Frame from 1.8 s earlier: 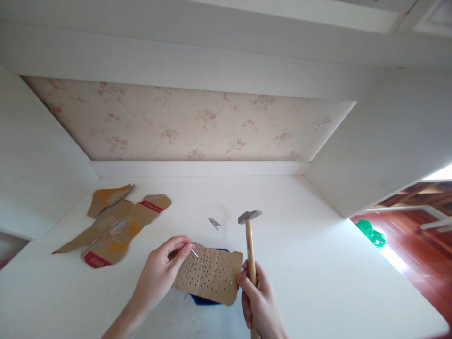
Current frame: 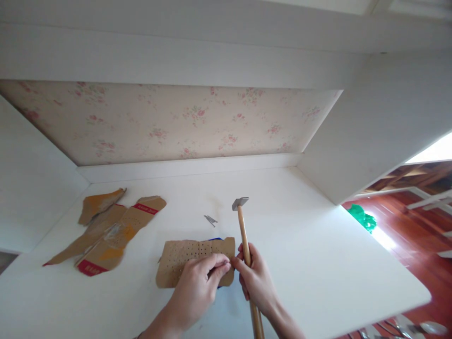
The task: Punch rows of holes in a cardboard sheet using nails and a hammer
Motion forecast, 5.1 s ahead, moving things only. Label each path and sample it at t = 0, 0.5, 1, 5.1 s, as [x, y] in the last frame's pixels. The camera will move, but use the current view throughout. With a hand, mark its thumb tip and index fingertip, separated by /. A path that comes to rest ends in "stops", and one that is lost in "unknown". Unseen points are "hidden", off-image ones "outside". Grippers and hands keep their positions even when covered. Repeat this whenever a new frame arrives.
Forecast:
left hand: [227, 266]/[232, 267] [226, 266]/[232, 269] [226, 266]/[231, 269] [223, 272]/[225, 283]

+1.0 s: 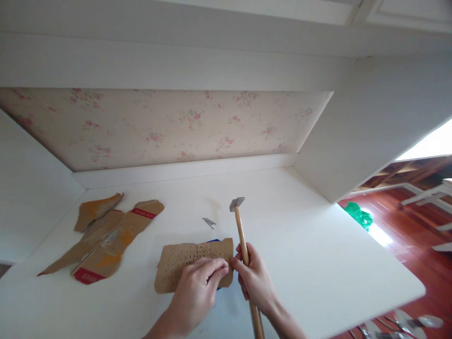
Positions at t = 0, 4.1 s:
left hand: [225, 268]/[230, 271] [222, 274]/[225, 285]

